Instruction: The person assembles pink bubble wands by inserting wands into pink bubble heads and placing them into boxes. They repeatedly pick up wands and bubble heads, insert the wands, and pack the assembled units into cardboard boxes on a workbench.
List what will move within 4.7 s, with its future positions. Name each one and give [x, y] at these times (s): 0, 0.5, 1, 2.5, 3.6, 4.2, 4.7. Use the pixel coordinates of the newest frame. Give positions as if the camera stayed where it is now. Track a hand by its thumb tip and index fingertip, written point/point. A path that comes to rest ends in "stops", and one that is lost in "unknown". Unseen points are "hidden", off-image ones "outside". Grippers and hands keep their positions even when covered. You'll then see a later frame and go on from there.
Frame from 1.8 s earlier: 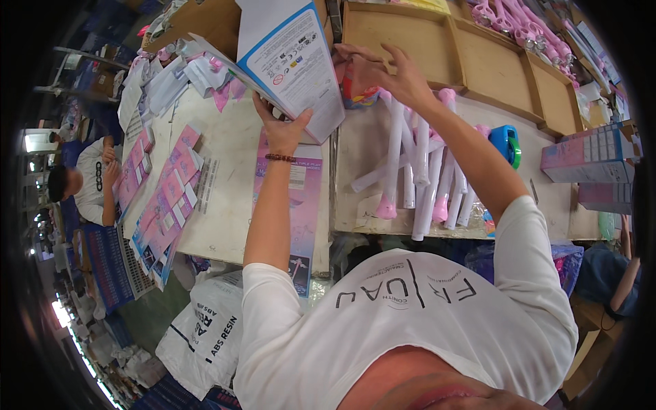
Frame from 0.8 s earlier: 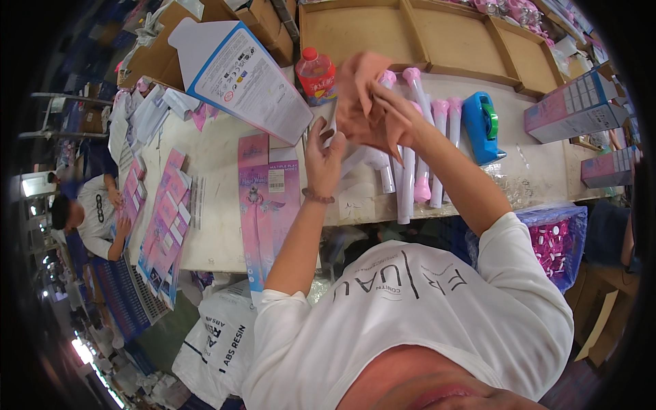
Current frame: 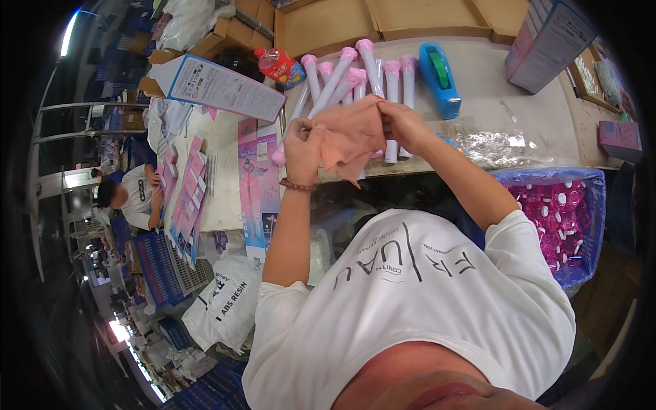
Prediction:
salmon-pink cloth: [350, 135] [359, 138] [323, 176] [407, 151] [359, 137] [352, 156] [354, 153]
red-capped plastic bottle: [280, 67] [280, 67] [280, 67] [283, 65] [312, 178] [308, 184] [310, 190]
left hand: [322, 126]/[316, 125] [324, 127]/[320, 120] [298, 179]/[294, 160] [289, 49]/[253, 57] [324, 190]/[301, 153] [317, 191]/[303, 161] [321, 201]/[306, 167]
right hand: [377, 103]/[365, 109] [404, 110]/[361, 124] [371, 138]/[343, 145] [440, 137]/[420, 133] [376, 115]/[358, 126] [365, 133]/[348, 145] [369, 128]/[347, 143]

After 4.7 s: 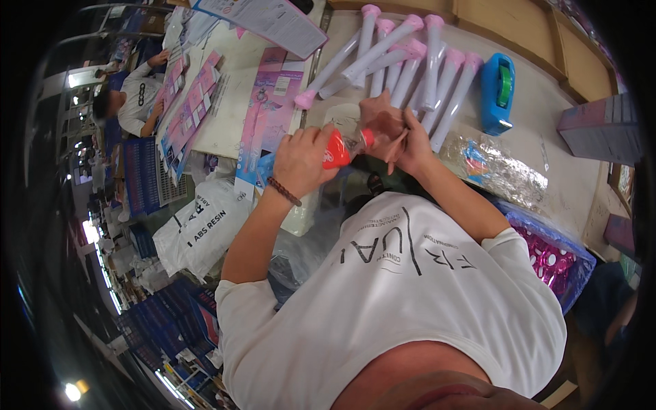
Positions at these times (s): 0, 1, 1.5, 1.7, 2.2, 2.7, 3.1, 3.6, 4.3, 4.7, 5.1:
salmon-pink cloth: [383, 126] [410, 127] [441, 140] [472, 129] [421, 131] [384, 129] [391, 139] [398, 114] [435, 68] [412, 70] [379, 112]
red-capped plastic bottle: [326, 151] [241, 102] stops
white wand tube with pink cap: [382, 47] [382, 47] [386, 36] [358, 23] [366, 165] [367, 160] [347, 176] [388, 164] [431, 114] [413, 108] [369, 109]
left hand: [333, 166]/[330, 127] [250, 101]/[220, 95] [369, 58]/[367, 50] [338, 84]/[345, 64] [369, 186]/[370, 178] [353, 150]/[360, 130] [365, 186]/[368, 173] [382, 178]/[389, 164] [407, 144]/[397, 126] [417, 164]/[414, 153] [396, 187]/[399, 95]
right hand: [410, 109]/[380, 113] [444, 120]/[423, 108] [480, 142]/[457, 120] [513, 140]/[489, 115] [400, 141]/[392, 120] [398, 101]/[389, 108] [381, 156]/[375, 147] [464, 105]/[439, 96] [510, 86]/[483, 65] [448, 63]/[430, 43] [411, 108]/[394, 105]

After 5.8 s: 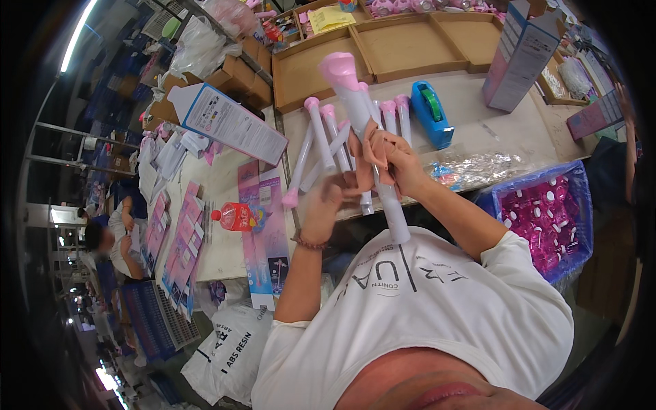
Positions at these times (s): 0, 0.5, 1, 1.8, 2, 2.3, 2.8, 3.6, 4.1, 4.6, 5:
salmon-pink cloth: [369, 157] [384, 197] [400, 214] [430, 87] [425, 109] [425, 98] [410, 188] [390, 133] [381, 118] [354, 116] [375, 106]
white wand tube with pink cap: [369, 143] [323, 157] [348, 170] [399, 51] stops
white wand tube with pink cap: [320, 134] [320, 134] [320, 134] [320, 134] [316, 128] [321, 146] [371, 204] [385, 165] [380, 160] [371, 115] [381, 157]
left hand: [338, 189]/[349, 172] [292, 119]/[318, 111] [370, 157]/[359, 138] [330, 148]/[312, 149] [335, 149]/[323, 149] [342, 197]/[343, 188] [347, 238]/[345, 230] [375, 223]/[368, 218] [372, 220]/[366, 210] [378, 183]/[363, 168] [369, 227]/[380, 220]
right hand: [380, 139]/[380, 159] [384, 178]/[385, 195] [393, 177]/[380, 178] [423, 70]/[421, 75] [437, 87]/[431, 91] [436, 100]/[423, 108] [405, 180]/[415, 196] [414, 105]/[394, 106] [414, 96]/[392, 98] [359, 111]/[360, 114] [401, 82]/[360, 93]

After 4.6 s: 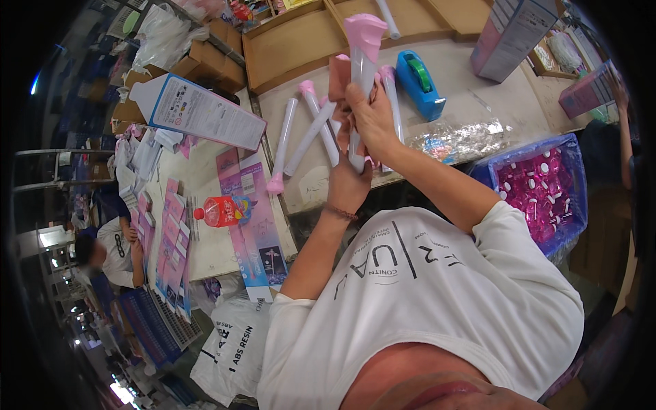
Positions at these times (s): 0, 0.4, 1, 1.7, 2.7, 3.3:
salmon-pink cloth: [341, 92] [366, 80] [342, 190] [356, 184] [409, 57] [403, 35]
white wand tube with pink cap: [361, 90] [380, 137] [310, 161] [403, 224] [384, 11] [384, 11]
white wand tube with pink cap: [312, 135] [312, 135] [312, 135] [312, 135] [322, 122] [314, 146]
left hand: [370, 162]/[352, 147] [367, 215]/[378, 205] [300, 148]/[308, 125] [390, 213]/[391, 187] [316, 155]/[301, 140] [328, 176]/[321, 177]
right hand: [347, 87]/[347, 89] [396, 53]/[348, 66] [323, 187]/[324, 176] [361, 166]/[363, 181] [401, 50]/[402, 56] [399, 23]/[397, 30]

